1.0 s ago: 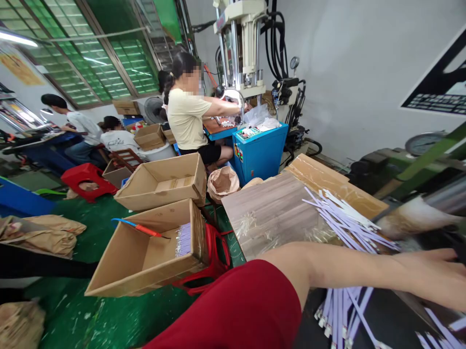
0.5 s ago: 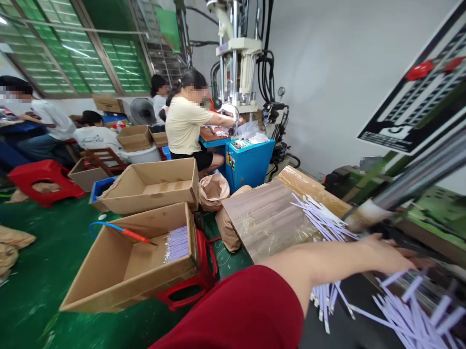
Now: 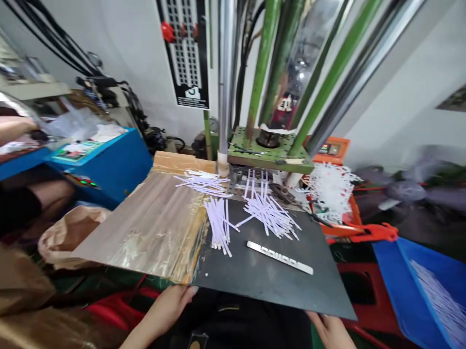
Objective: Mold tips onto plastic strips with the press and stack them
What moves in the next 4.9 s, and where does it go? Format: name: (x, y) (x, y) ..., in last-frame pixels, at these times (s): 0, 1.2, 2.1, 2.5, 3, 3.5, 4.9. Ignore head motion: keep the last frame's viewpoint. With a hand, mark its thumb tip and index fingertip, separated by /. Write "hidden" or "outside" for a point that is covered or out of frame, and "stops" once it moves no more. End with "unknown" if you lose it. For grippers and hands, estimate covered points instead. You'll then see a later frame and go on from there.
slotted metal jig bar: (280, 257) (275, 257) (252, 276) (249, 276) (269, 280) (264, 281) (266, 276)
lavender plastic strip: hidden hidden (309, 260) (287, 328) (292, 309) (292, 309) (298, 315)
lavender plastic strip: (244, 221) (244, 221) (244, 221) (244, 221) (244, 221) (233, 222) (307, 295)
bunch of lavender strips: hidden hidden hidden (229, 234) (237, 282) (238, 289) (229, 292)
left hand: (195, 289)/(194, 300) (256, 255)/(259, 252) (225, 251)/(236, 247) (237, 252)/(234, 235) (249, 274)/(256, 275) (245, 277)/(256, 276) (241, 278)/(250, 279)
right hand: (307, 313)/(303, 310) (296, 265)/(294, 263) (279, 267)/(280, 268) (270, 280)/(264, 285) (258, 240)/(253, 243) (246, 236)/(243, 233) (291, 277)/(282, 279)

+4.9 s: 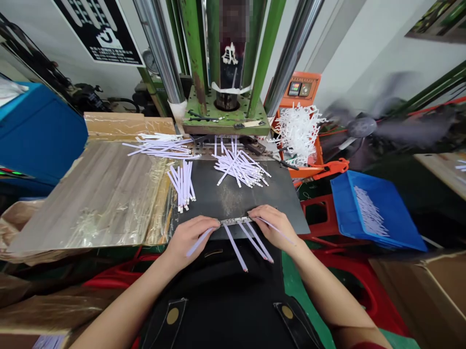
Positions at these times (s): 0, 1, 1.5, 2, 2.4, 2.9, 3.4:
slotted metal jig bar: hidden hidden hidden (235, 185) (237, 198) stops
lavender plastic strip: (261, 242) (252, 234) stops
set of tipped lavender strips: hidden (228, 116) (228, 116) (228, 116) (228, 116) (230, 121) (232, 126)
left hand: (211, 228)/(219, 227) (189, 168)/(200, 161) unknown
right hand: (257, 216)/(250, 219) (244, 135)/(240, 130) unknown

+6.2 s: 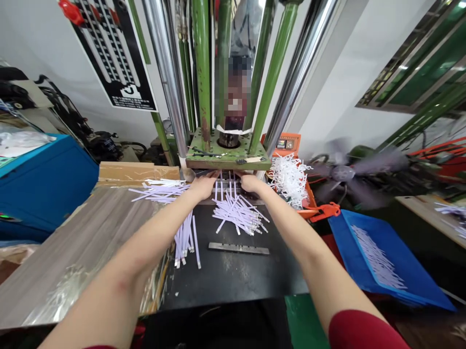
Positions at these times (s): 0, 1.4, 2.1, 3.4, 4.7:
slotted metal jig bar: (239, 249) (239, 249) (205, 296) (209, 300) (226, 293)
set of lavender strips: hidden hidden hidden (190, 252) (219, 337)
left hand: (212, 186)/(222, 171) (189, 337)/(197, 323) (183, 280)/(189, 270) (194, 282)/(180, 241) (206, 305)/(220, 303)
right hand: (241, 184)/(233, 177) (274, 313)/(267, 311) (206, 278)/(211, 262) (232, 287)/(224, 293) (246, 299)/(234, 301)

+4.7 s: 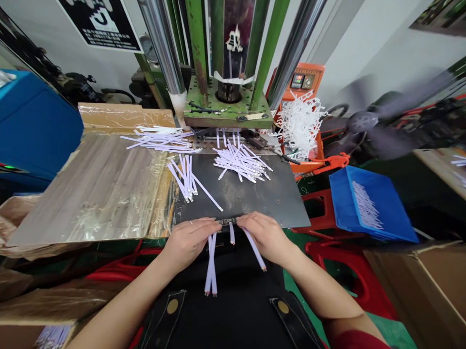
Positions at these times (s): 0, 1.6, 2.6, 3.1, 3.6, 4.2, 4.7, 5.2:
slotted metal jig bar: (227, 222) (212, 227) (225, 214) (225, 214) (225, 214) (225, 214) (222, 209) (222, 121)
set of tipped lavender strips: (228, 140) (228, 140) (228, 140) (217, 139) (221, 136) hidden hidden hidden
set of lavender strips: (222, 250) hidden (226, 230) (226, 230) (226, 230) (226, 230) (210, 230) (216, 128)
white plastic sprue: hidden hidden hidden hidden (250, 121) (329, 105) hidden hidden
left hand: (210, 229)/(222, 228) (198, 242)/(201, 220) (208, 128)/(209, 122) (225, 117)/(223, 125) (219, 135)/(215, 142) (214, 161)/(219, 161) (200, 211)/(200, 211) (202, 125)/(208, 122)
right hand: (245, 225)/(235, 227) (215, 205)/(214, 198) unknown

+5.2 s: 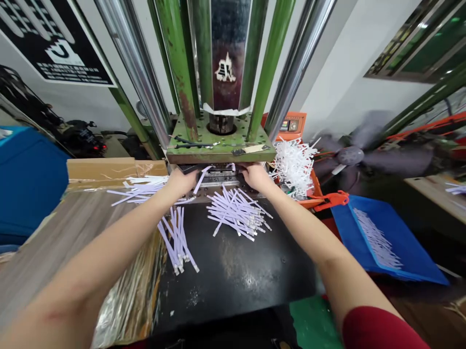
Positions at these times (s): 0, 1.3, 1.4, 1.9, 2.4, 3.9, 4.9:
slotted metal jig bar: hidden (226, 175) (237, 227) (240, 256) stops
slotted metal jig bar: (217, 169) (234, 268) (234, 268) (234, 268) (235, 269) (222, 171) (221, 176)
set of lavender strips: (211, 176) (237, 249) (237, 249) (237, 249) (237, 248) (222, 184) (223, 184)
right hand: (245, 171)/(236, 167) (249, 178)/(245, 174) (262, 230)/(259, 227) (251, 206)/(248, 198) (268, 267)/(262, 267) (227, 168)/(225, 162) (287, 290)/(282, 283)

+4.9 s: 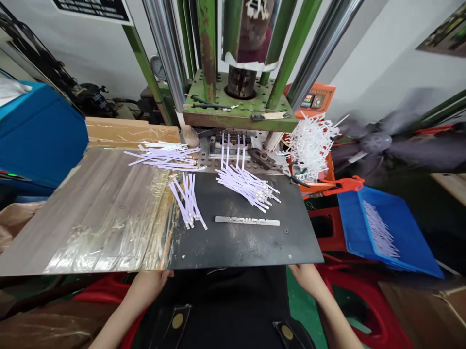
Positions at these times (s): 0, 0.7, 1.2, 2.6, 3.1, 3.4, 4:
slotted metal jig bar: (247, 221) (247, 221) (251, 235) (212, 251) (215, 251) (222, 248) (227, 247)
lavender plastic strip: hidden hidden hidden (248, 306) (234, 270) (234, 270) (248, 300)
bunch of lavender strips: hidden hidden hidden (180, 212) (148, 213) (173, 267) (226, 298)
lavender plastic strip: hidden hidden hidden (202, 201) (199, 199) (220, 226) (248, 285)
left hand: (168, 270)/(171, 279) (178, 277)/(181, 280) (224, 235)/(230, 230) (188, 248)/(193, 239) (171, 239)/(158, 216) (202, 250)/(202, 247) (212, 257)/(220, 258)
right hand: (284, 257)/(279, 252) (278, 267)/(273, 263) (273, 235)/(268, 229) (238, 254)/(231, 262) (215, 230)/(210, 221) (239, 234)/(231, 235) (244, 254)/(240, 263)

